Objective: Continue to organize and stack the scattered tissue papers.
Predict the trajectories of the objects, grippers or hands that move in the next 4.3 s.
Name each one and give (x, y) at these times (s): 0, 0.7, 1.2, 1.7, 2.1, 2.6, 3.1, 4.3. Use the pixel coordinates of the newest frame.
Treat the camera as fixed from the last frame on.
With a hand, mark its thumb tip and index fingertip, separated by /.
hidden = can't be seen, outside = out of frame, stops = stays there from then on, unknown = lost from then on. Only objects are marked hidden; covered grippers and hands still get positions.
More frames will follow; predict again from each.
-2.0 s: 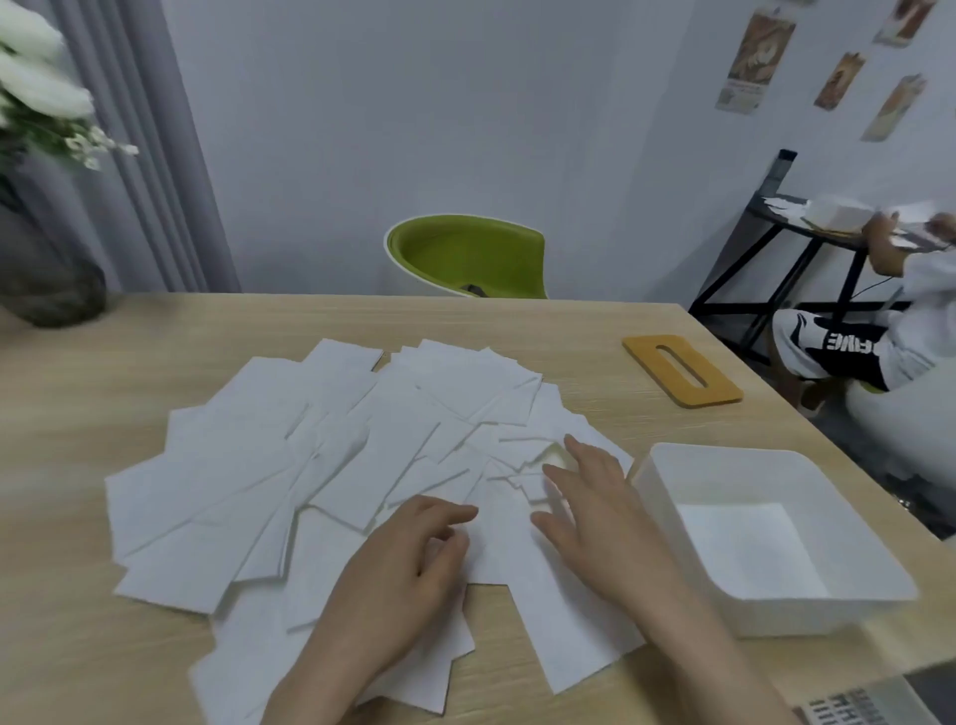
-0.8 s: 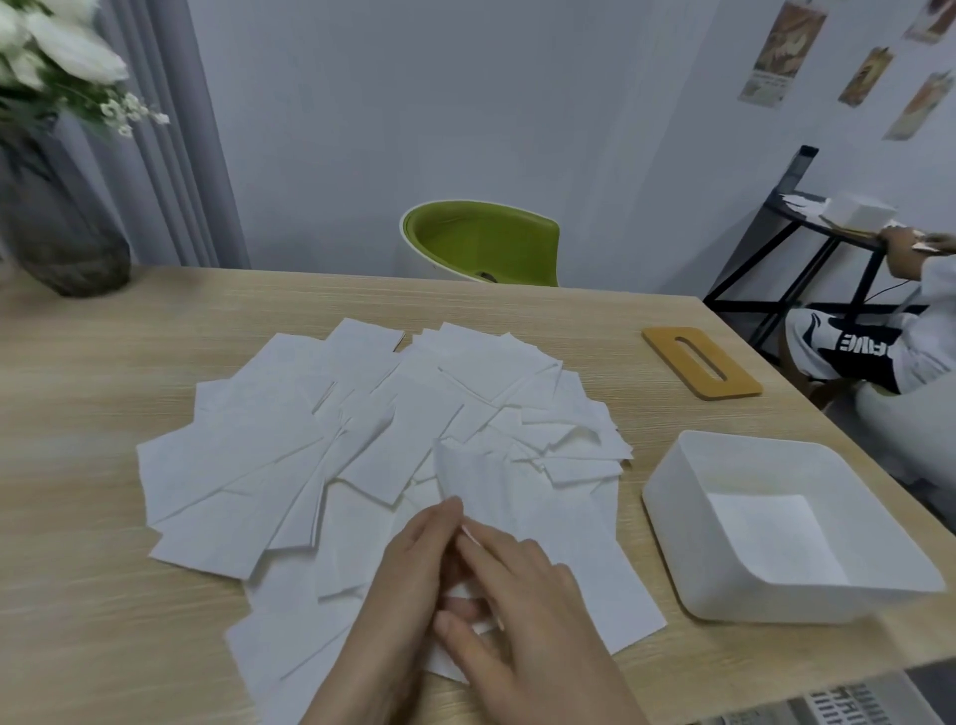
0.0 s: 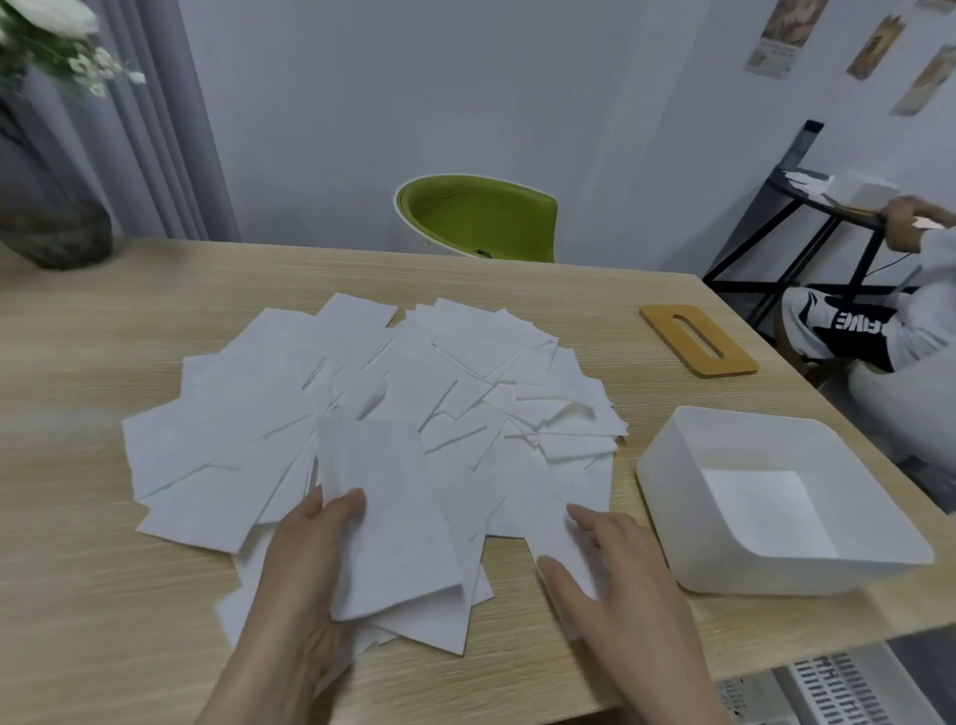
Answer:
white tissue stack: (388, 516) (417, 531) (420, 530) (420, 530) (420, 535) (416, 528) (358, 522) (211, 546)
white folded tissue: (565, 546) (544, 508) (537, 505) (544, 497) (427, 529) hidden hidden hidden
left hand: (362, 496)/(373, 482) (393, 517)/(399, 484) (398, 518)/(407, 484) (382, 501)/(411, 496) (383, 487)/(411, 497) (371, 490)/(402, 486) (314, 497)/(338, 469) (171, 522)/(188, 495)
right hand: (537, 556)/(556, 494) (561, 528)/(551, 513) (554, 503)/(561, 490) (586, 497)/(576, 505) (465, 513)/(455, 524) (464, 508)/(474, 493) (417, 497)/(402, 470) (454, 537)/(465, 555)

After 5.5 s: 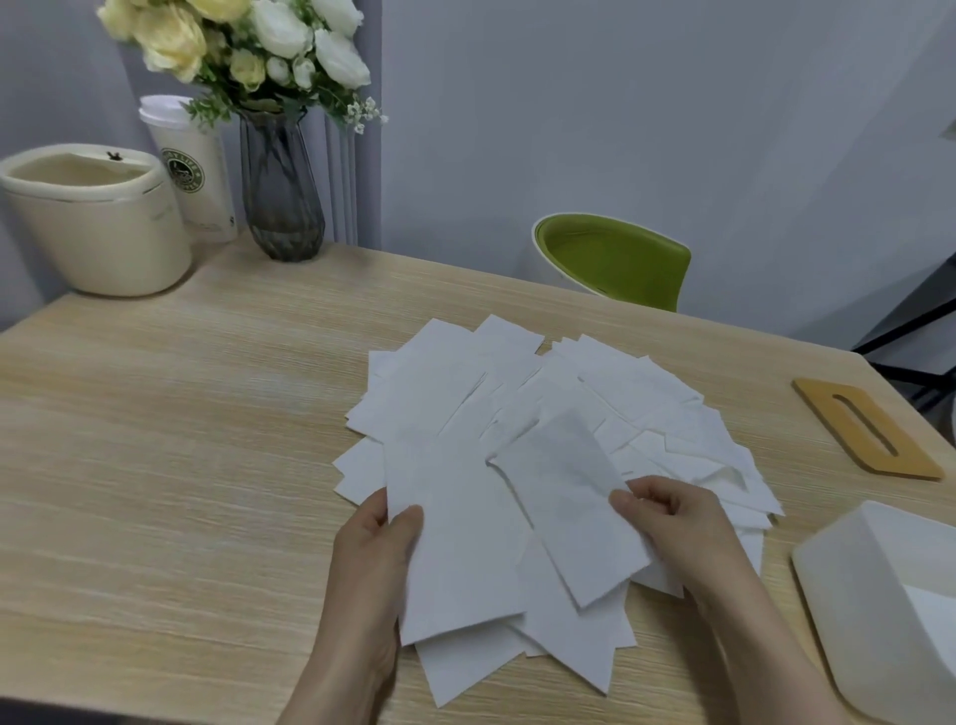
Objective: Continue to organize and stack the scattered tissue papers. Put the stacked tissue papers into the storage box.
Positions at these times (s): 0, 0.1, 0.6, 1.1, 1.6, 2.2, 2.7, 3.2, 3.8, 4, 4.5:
white tissue stack: (453, 535) (450, 534) (453, 534) (426, 524) (426, 514) (502, 492) (683, 503) outside outside outside outside
white folded tissue: (571, 505) (572, 485) (459, 526) hidden hidden hidden hidden hidden hidden hidden hidden
left hand: (421, 516)/(448, 489) (421, 519)/(445, 491) (395, 495)/(433, 497) (384, 496)/(407, 480) (381, 484)/(400, 467) (473, 475)/(474, 441) (603, 469)/(586, 404) (921, 551)/(942, 532) (939, 593)/(895, 602) (942, 606)/(867, 612) (941, 586)/(866, 593)
right hand: (608, 496)/(606, 511) (602, 483)/(599, 497) (493, 517)/(492, 522) (509, 493)/(507, 498) (497, 468)/(482, 447) (539, 513)/(581, 428) (733, 533)/(720, 508) outside outside outside outside

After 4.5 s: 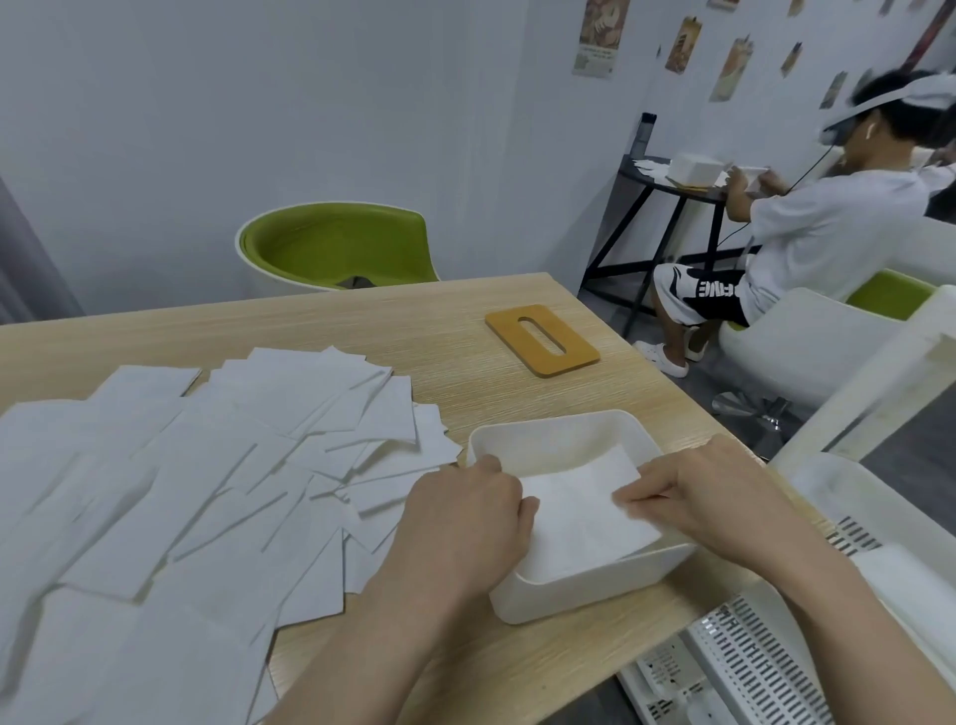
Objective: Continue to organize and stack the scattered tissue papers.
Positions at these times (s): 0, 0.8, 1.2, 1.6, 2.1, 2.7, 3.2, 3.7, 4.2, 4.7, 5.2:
white tissue stack: hidden hidden (375, 457) (375, 457) (325, 440) (243, 568) (238, 601) (258, 580) (205, 632) (112, 648) (124, 645)
white folded tissue: hidden hidden hidden hidden hidden hidden hidden hidden (297, 570) (277, 576) (310, 589)
left hand: (534, 481)/(501, 510) (458, 472)/(471, 443) (202, 541)/(225, 505) (131, 612)/(152, 570) (124, 592)/(152, 553) (122, 592)/(151, 558) (157, 583)/(185, 544) (185, 570)/(202, 585) (156, 632)/(184, 609) (77, 662)/(84, 637) (88, 659)/(91, 617)
right hand: (622, 488)/(607, 493) (580, 492)/(570, 441) (308, 598)/(310, 559) (361, 490)/(368, 431) (359, 441)/(342, 438) (191, 654)/(219, 618) outside/(265, 606) (317, 642)/(283, 622) (269, 674)/(231, 663) (261, 567)/(284, 473) (351, 547)/(349, 548)

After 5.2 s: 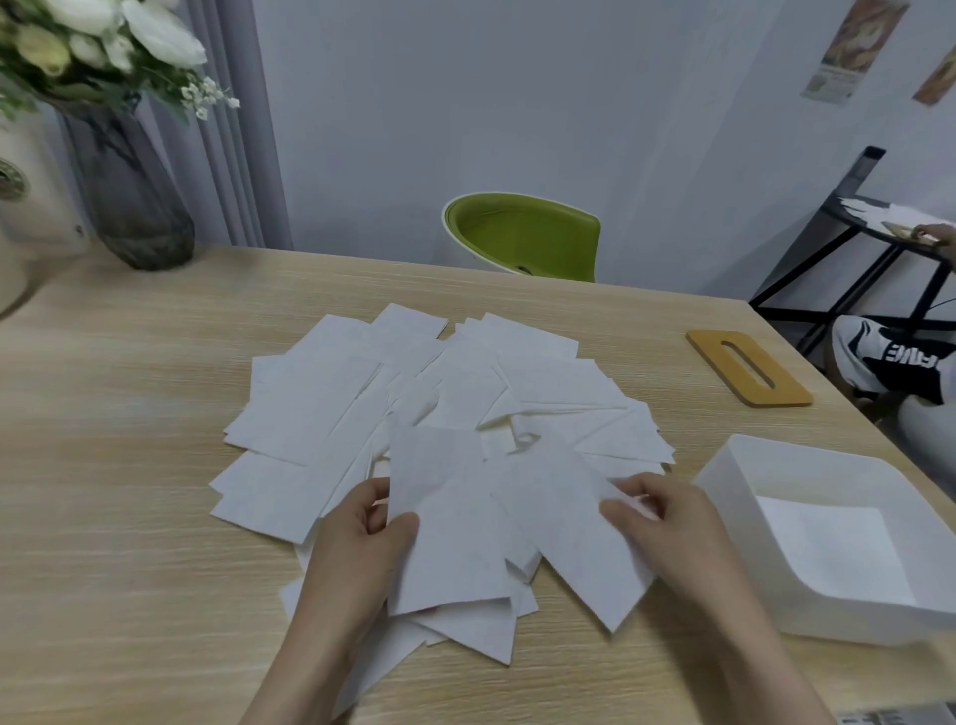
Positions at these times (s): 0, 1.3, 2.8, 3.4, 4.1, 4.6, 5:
white tissue stack: (447, 517) (453, 531) (421, 526) (432, 528) (448, 538) (458, 529) (457, 533)
white folded tissue: (575, 526) (458, 529) hidden hidden hidden hidden hidden
white folded tissue: hidden hidden (559, 550) (588, 580) (492, 505) (461, 521) hidden
left hand: (425, 518)/(425, 488) (402, 494)/(435, 481) (385, 503)/(397, 512) (394, 505)/(417, 504) (415, 502)/(444, 507) (418, 502)/(439, 493) (421, 508)/(441, 486)
right hand: (602, 505)/(602, 504) (495, 532)/(491, 531) (594, 474)/(567, 478) (582, 540)/(580, 530) (532, 510)/(528, 513) (493, 535)/(489, 538) (488, 541)/(485, 546)

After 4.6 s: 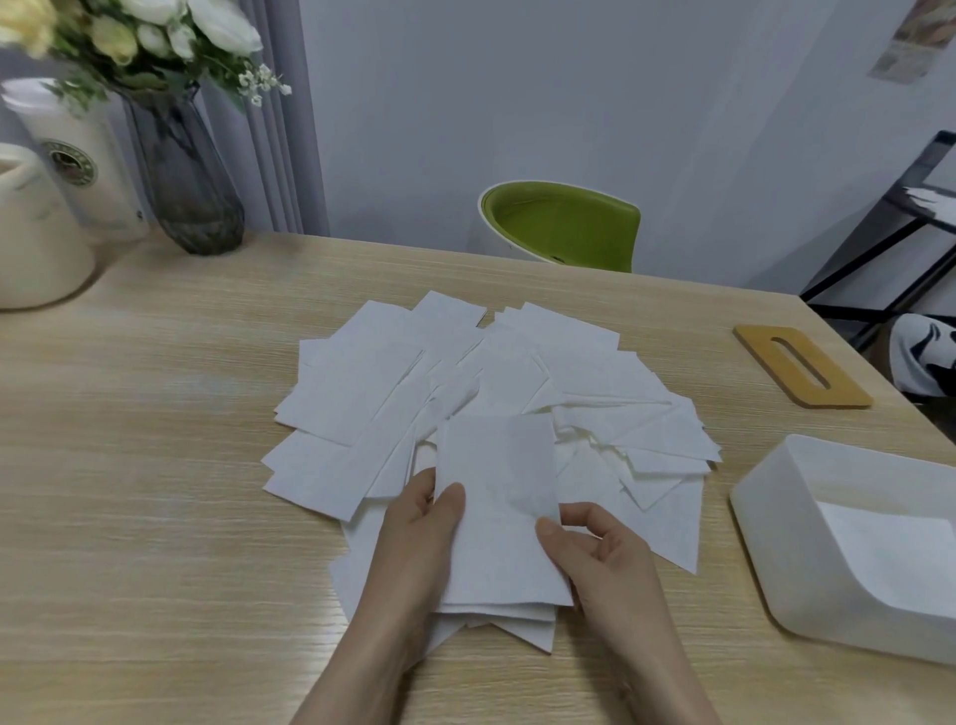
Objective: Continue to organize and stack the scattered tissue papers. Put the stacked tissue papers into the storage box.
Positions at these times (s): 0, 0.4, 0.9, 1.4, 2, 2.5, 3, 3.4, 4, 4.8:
white tissue stack: (500, 516) (499, 520) (510, 523) (507, 530) (520, 470) (587, 470) (871, 490) (919, 546) (886, 560) (891, 560)
left hand: (461, 487)/(481, 479) (464, 494)/(484, 473) (493, 488)/(506, 464) (499, 481)/(511, 465) (455, 440)/(442, 423) (526, 448)/(518, 392) (801, 468)/(817, 439) (876, 505)/(875, 486) (860, 528)/(817, 501) (867, 510)/(872, 480)
right hand: (536, 523)/(532, 526) (531, 529)/(527, 534) (508, 510)/(547, 437) (519, 504)/(572, 434) (574, 518)/(595, 440) (655, 491)/(642, 469) outside outside outside/(931, 550) outside/(910, 538)

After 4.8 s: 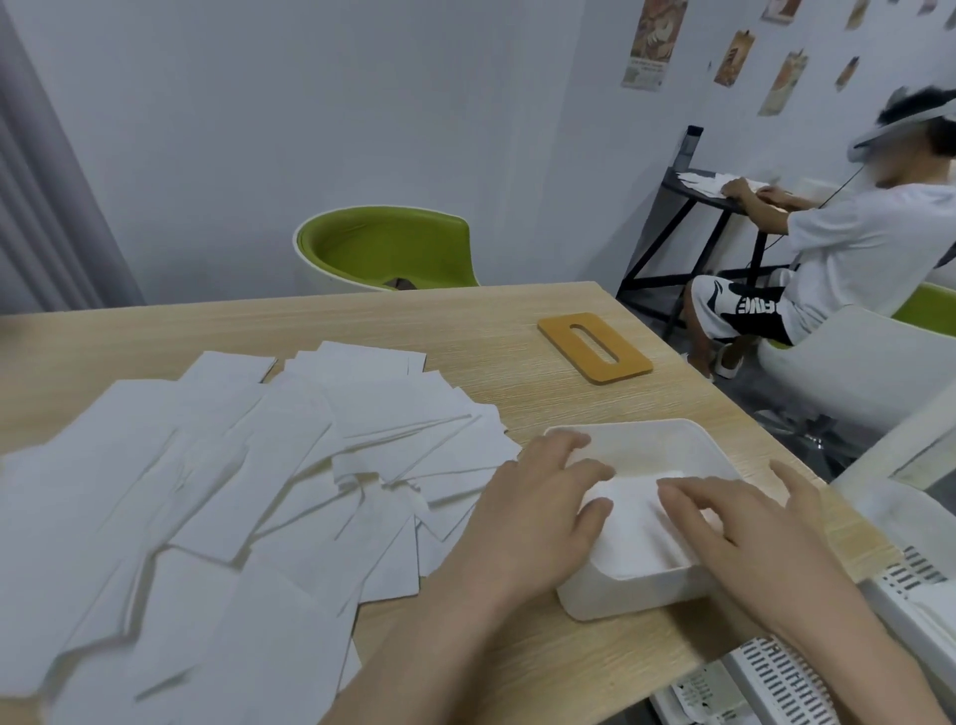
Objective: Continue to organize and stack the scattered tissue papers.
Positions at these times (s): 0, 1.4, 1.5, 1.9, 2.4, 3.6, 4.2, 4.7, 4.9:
white folded tissue: hidden (314, 544) (314, 544) (317, 544) (343, 568) (278, 608) (242, 630) (94, 675) (28, 685)
left hand: (604, 488)/(613, 455) (214, 620)/(234, 560) (219, 614)/(242, 558) (239, 600)/(260, 561) (229, 570)/(250, 617) (234, 590)/(238, 608) (188, 622)/(195, 617) (42, 668)/(51, 661) outside
right hand: (667, 475)/(645, 500) (324, 594)/(329, 548) (321, 607)/(323, 561) (351, 593)/(326, 589) (400, 627)/(370, 627) (362, 662)/(326, 665) (255, 617)/(290, 547) (200, 562)/(190, 521) (214, 507)/(191, 444)

